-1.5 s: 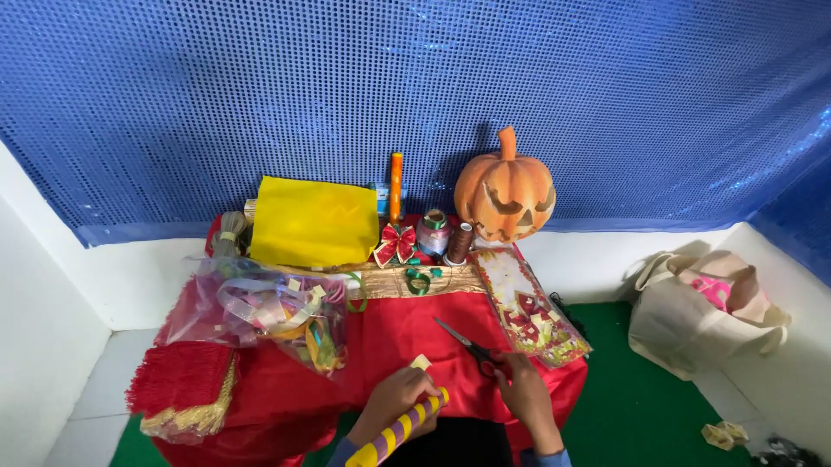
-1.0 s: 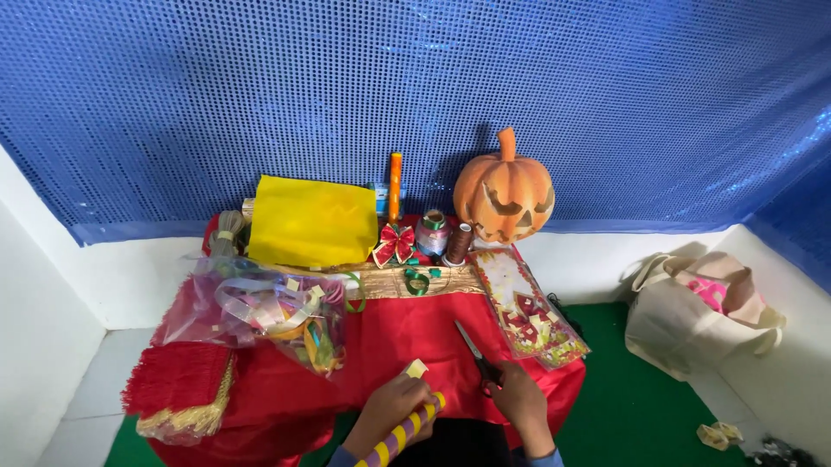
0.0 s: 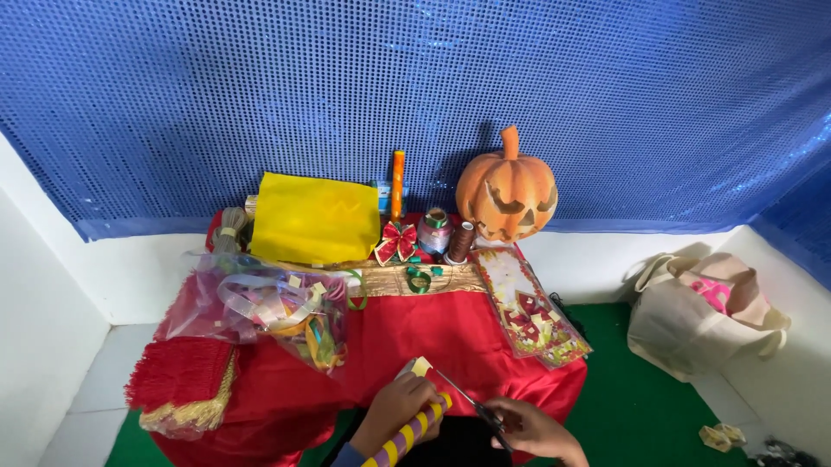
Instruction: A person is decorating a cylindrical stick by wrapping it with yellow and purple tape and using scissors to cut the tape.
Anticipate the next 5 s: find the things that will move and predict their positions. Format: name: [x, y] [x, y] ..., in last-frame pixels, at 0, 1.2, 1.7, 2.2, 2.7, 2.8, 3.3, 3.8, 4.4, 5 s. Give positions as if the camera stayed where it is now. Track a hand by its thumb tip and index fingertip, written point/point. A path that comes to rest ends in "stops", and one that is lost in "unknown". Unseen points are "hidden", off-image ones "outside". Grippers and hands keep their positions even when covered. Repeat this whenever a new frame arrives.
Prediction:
black and red scissors: [478, 407] [452, 395] [449, 391] [448, 390] [447, 390] [446, 390] [447, 390] [446, 390] [446, 389] [469, 357]
right hand: [490, 442]/[481, 417] [466, 416]/[452, 395] [465, 414]/[451, 393] [466, 412]/[451, 394] [466, 413]/[450, 396] [466, 413]/[450, 397] [465, 415]/[449, 397] [464, 416]/[450, 401] [464, 413]/[449, 396] [483, 383]/[476, 359]

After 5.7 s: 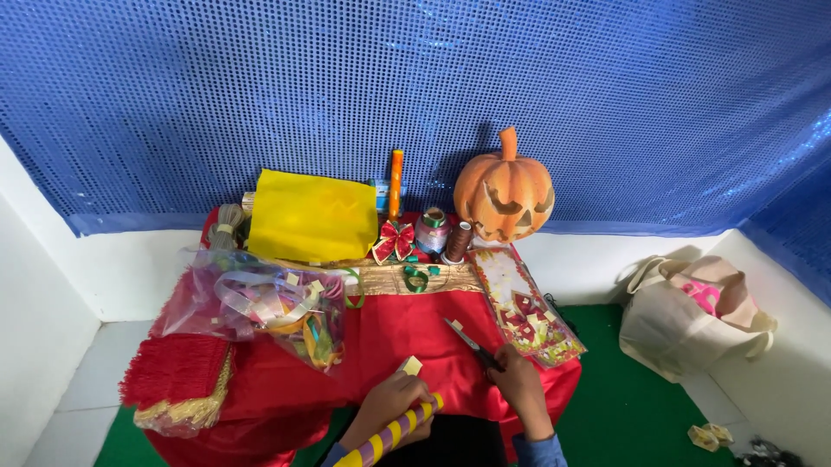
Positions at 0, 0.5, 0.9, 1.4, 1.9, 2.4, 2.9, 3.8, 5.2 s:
yellow and purple striped stick: [386, 437] [384, 437] [385, 437] [383, 437] [382, 439] [354, 436] [337, 427] [342, 396] [350, 415]
masking tape roll: [409, 368] [409, 368] [409, 368] [409, 369] [410, 370] [426, 329] [464, 282] [466, 289] [466, 289]
left hand: [428, 416]/[424, 404] [427, 419]/[421, 406] [427, 417]/[423, 406] [429, 418]/[424, 407] [426, 422]/[420, 409] [409, 428]/[403, 412] [392, 426]/[387, 409] [407, 394]/[400, 387] [411, 436]/[403, 427]
right hand: [493, 376]/[497, 364] [495, 379]/[499, 367] [496, 382]/[498, 376] [449, 390]/[439, 350] [424, 376]/[410, 359] [445, 345]/[446, 325] [469, 299]/[476, 282] [419, 393]/[414, 375] [421, 424]/[420, 420]

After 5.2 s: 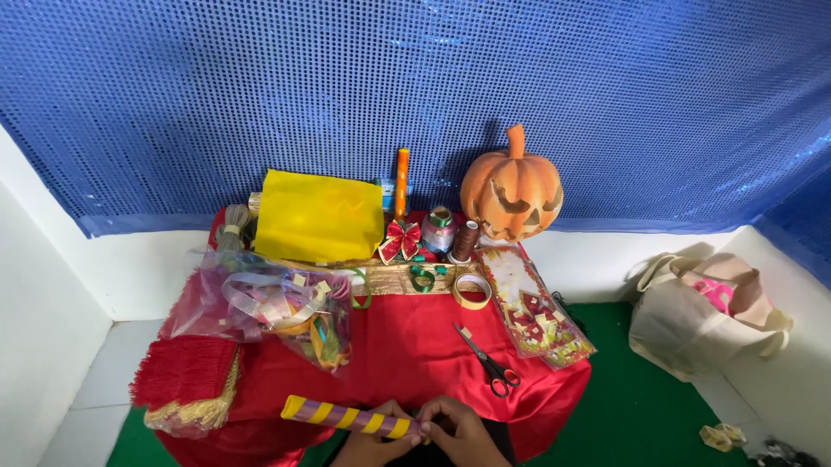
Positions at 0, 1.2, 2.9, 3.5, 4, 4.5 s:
yellow and purple striped stick: [355, 419] [369, 416] [436, 434] [439, 434] [415, 427] [420, 433]
left hand: [417, 441]/[409, 432] [412, 465]/[429, 450] [429, 441]/[435, 441] unknown
right hand: [426, 429]/[425, 425] [441, 402]/[437, 389] [441, 439]/[438, 433] [439, 441]/[436, 431] [474, 376]/[468, 360] [475, 336]/[475, 342]

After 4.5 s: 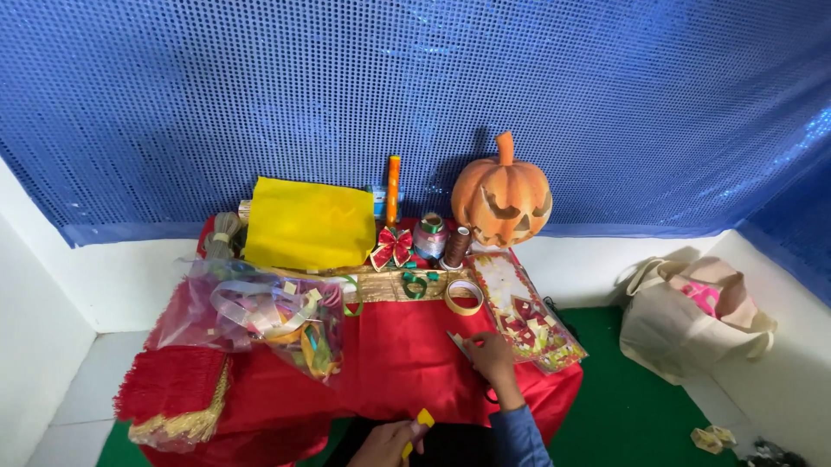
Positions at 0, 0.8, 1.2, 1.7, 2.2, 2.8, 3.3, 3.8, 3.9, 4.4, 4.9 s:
yellow and purple striped stick: [413, 438] [409, 426] [405, 417] [400, 422] [405, 417] [410, 421] [429, 412] [428, 406] [427, 405] [418, 406] [424, 414]
small piece of masking tape: [458, 340] [457, 336] [463, 329] [469, 316] [462, 325] [486, 342] [469, 405] [467, 409] [461, 410] [470, 403] [441, 407]
left hand: [415, 424]/[415, 452] [416, 399]/[418, 430] [413, 382]/[425, 406] [413, 378]/[429, 398] [413, 384]/[428, 402] [418, 386]/[432, 407] [433, 399]/[442, 414] [434, 401]/[439, 413] [433, 402]/[437, 411] [428, 398]/[432, 416] [433, 409]/[436, 421]
right hand: [466, 341]/[467, 347] [465, 340]/[468, 343] [469, 334]/[471, 335] [473, 323]/[473, 322] [470, 333]/[471, 329] [491, 349]/[493, 348] [475, 410]/[474, 409] [471, 414]/[475, 417] [467, 417]/[471, 420] [474, 410]/[475, 406] [451, 418]/[455, 413]

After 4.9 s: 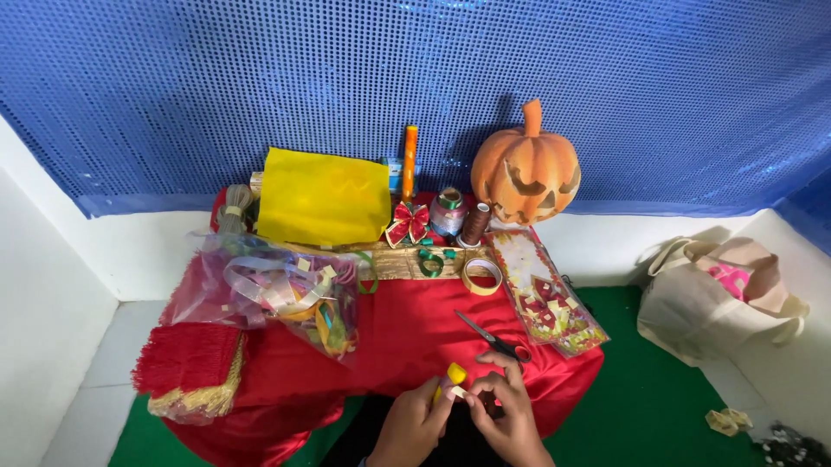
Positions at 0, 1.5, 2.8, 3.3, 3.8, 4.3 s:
yellow and purple striped stick: [439, 397] [445, 402] [454, 397] stops

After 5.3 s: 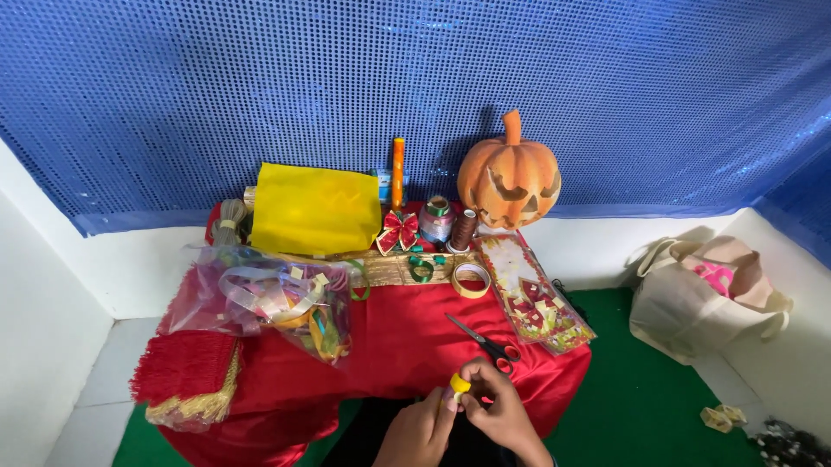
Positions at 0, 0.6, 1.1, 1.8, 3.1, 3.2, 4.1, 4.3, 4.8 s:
left hand: [450, 405]/[451, 403] [455, 410]/[452, 404] [452, 401]/[456, 407] [448, 396]/[462, 414] [447, 389]/[459, 408] [445, 389]/[460, 404] [435, 386]/[453, 413] [435, 385]/[454, 411] [426, 386]/[448, 418]
right hand: [466, 403]/[460, 381] [460, 401]/[463, 387] [456, 388]/[466, 385] [458, 401]/[461, 381] [456, 408]/[456, 383] [449, 406]/[456, 384] [453, 404]/[452, 386] [453, 402]/[452, 384] [459, 407]/[455, 392]

